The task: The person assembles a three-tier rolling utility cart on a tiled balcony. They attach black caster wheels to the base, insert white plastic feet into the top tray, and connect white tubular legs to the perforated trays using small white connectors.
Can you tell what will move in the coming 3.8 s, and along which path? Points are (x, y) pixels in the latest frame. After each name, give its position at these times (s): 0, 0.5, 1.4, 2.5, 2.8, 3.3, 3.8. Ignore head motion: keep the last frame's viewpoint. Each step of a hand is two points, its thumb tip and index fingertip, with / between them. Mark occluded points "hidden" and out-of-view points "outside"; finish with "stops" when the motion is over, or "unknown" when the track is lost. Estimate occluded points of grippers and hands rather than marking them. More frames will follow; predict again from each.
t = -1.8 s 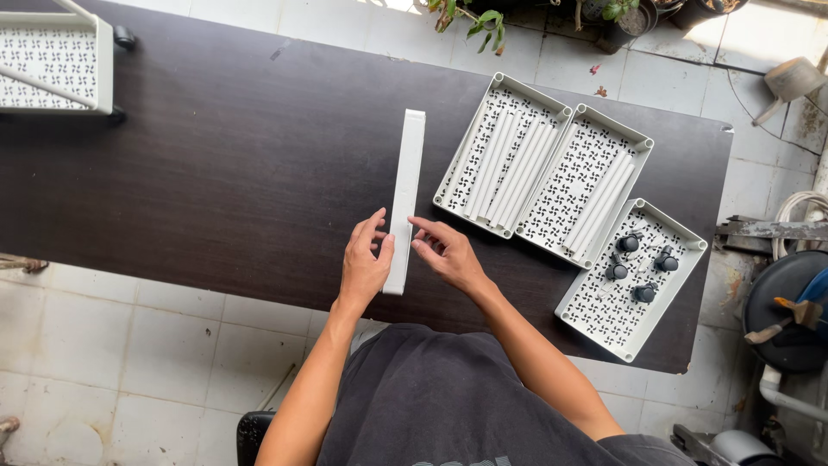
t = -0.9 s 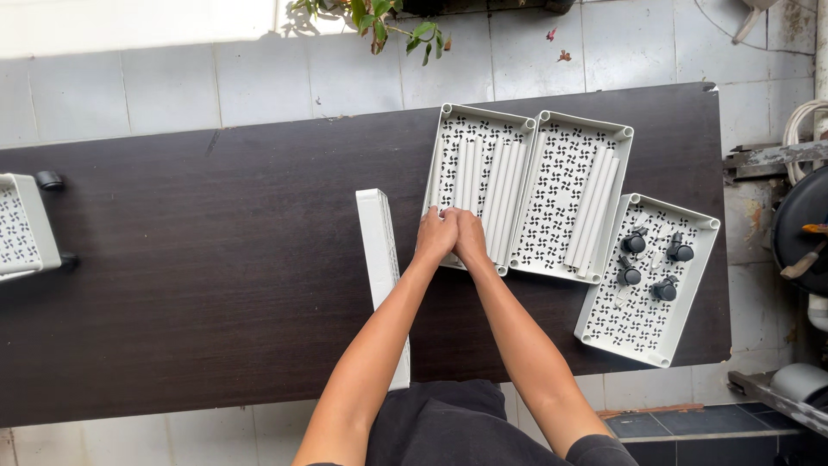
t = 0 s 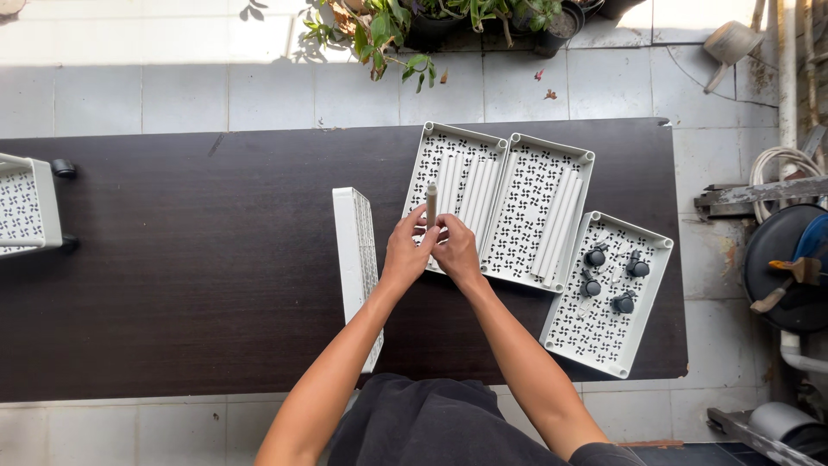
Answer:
white perforated tray: (358, 272) (358, 272) (380, 281) (376, 266) (382, 267) (390, 270) (367, 268)
white tubular leg: (431, 214) (519, 346) (462, 401) (447, 386) (450, 382) (468, 376) (431, 375)
left hand: (436, 230)/(426, 207) (505, 341)/(515, 324) (402, 404)/(381, 348) (391, 372)/(371, 334) (399, 371)/(378, 334) (405, 371)/(389, 328) (380, 370)/(356, 325)
right hand: (426, 232)/(433, 221) (502, 334)/(505, 310) (428, 391)/(424, 379) (399, 382)/(418, 381) (401, 376)/(417, 384) (412, 383)/(419, 372) (433, 384)/(432, 359)

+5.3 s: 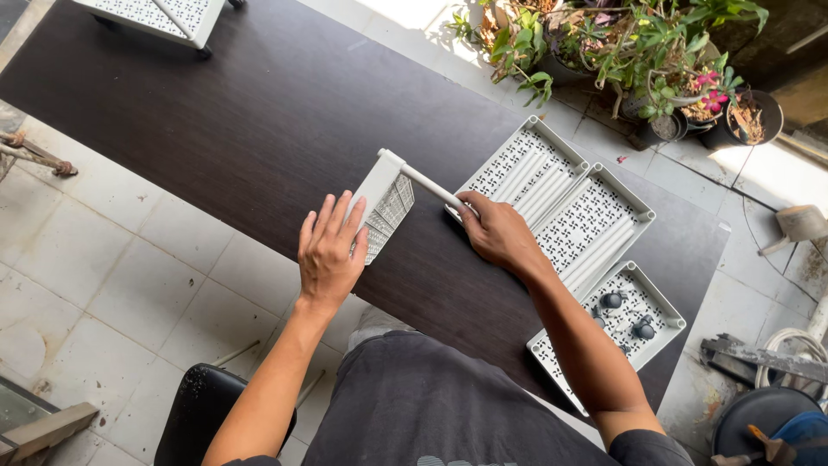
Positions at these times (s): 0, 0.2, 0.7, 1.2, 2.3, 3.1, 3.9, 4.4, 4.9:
white perforated tray: (378, 210) (375, 201) (377, 208) (385, 205) (401, 183) (353, 177) (340, 186) (340, 186) (353, 178)
white tubular leg: (446, 195) (445, 188) (445, 193) (454, 201) (515, 155) (460, 162) (461, 173) stops
white tubular leg: hidden hidden hidden hidden hidden hidden (499, 176) (501, 194) (458, 237)
left hand: (364, 232)/(361, 201) (365, 232)/(361, 199) (367, 238)/(354, 203) (360, 237)/(355, 211) (399, 226)/(378, 198) (388, 225)/(385, 205) (449, 249)/(450, 235) (442, 255)/(444, 242) (400, 242)/(398, 216)
right hand: (458, 211)/(457, 207) (450, 207)/(455, 193) (444, 217)/(453, 188) (453, 217)/(457, 201) (470, 253)/(470, 238) (484, 250)/(487, 235) (466, 211)/(462, 209) (462, 211)/(453, 203) (420, 232)/(415, 215)

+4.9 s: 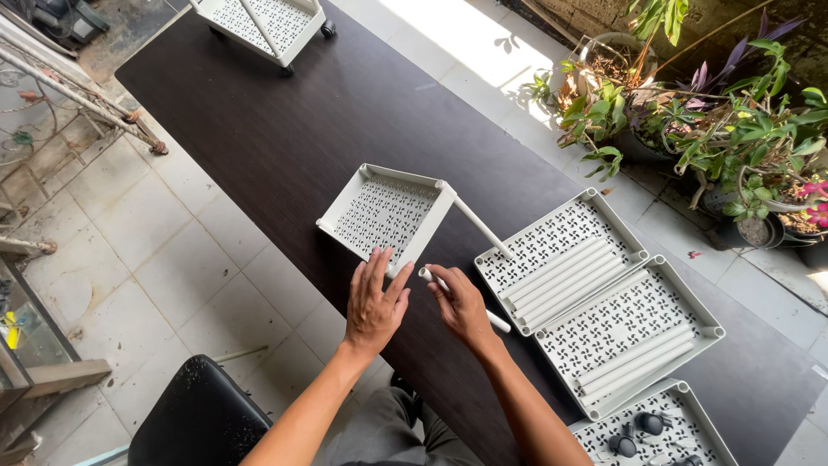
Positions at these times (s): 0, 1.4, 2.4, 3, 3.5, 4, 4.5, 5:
white perforated tray: (386, 217) (322, 225) (319, 228) (307, 227) (316, 224) (304, 222) (302, 219) (303, 228)
white tubular leg: (483, 228) (414, 298) (420, 284) (422, 288) (430, 310) (420, 270) (414, 250) (408, 269)
white tubular leg: (466, 300) (363, 325) (355, 300) (361, 301) (372, 320) (372, 310) (365, 298) (369, 321)
left hand: (406, 288)/(409, 260) (262, 285)/(256, 261) (229, 272)/(231, 242) (221, 279)/(229, 241) (217, 267)/(238, 245) (253, 265)/(212, 230) (251, 246)/(233, 235) (254, 254)/(239, 250)
right hand: (429, 284)/(428, 265) (306, 302)/(299, 282) (275, 279)/(281, 266) (277, 284)/(250, 251) (281, 296)/(279, 283) (289, 286)/(293, 279) (279, 281)/(277, 257) (279, 294)/(265, 267)

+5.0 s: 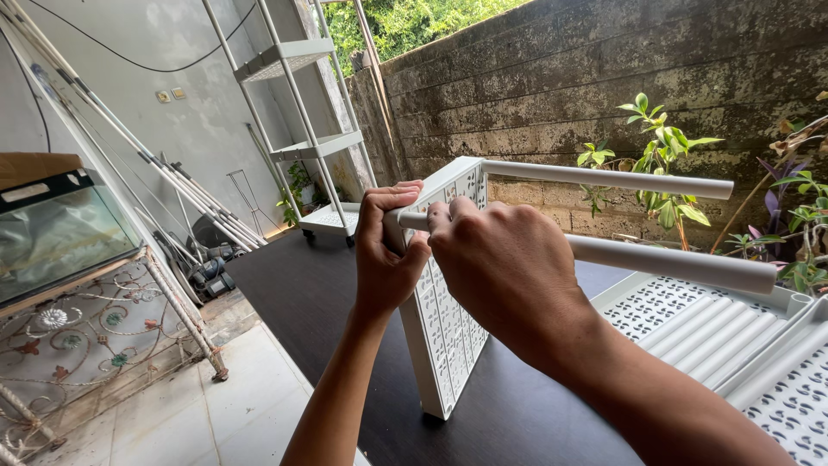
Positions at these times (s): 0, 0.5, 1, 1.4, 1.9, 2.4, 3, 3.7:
white perforated tray: (442, 291) (440, 290) (438, 293) (426, 296) (421, 259) (506, 247) (515, 236) (510, 246)
white tubular leg: (605, 179) (594, 170) (584, 177) (558, 178) (534, 149) (621, 161) (639, 162) (632, 181)
white tubular leg: (582, 249) (580, 237) (575, 235) (558, 233) (565, 249) (660, 281) (658, 265) (664, 307)
left hand: (418, 236)/(412, 203) (416, 228)/(409, 201) (434, 223)/(411, 203) (413, 235)/(400, 207) (421, 243)/(410, 218) (499, 277)/(505, 263) (535, 240)/(528, 208) (521, 245)/(518, 215)
right hand: (458, 237)/(443, 199) (468, 226)/(461, 222) (471, 229)/(472, 246) (428, 235)/(455, 226) (447, 259)/(448, 232) (549, 299)/(550, 280) (546, 276)/(563, 271) (539, 311)/(580, 311)

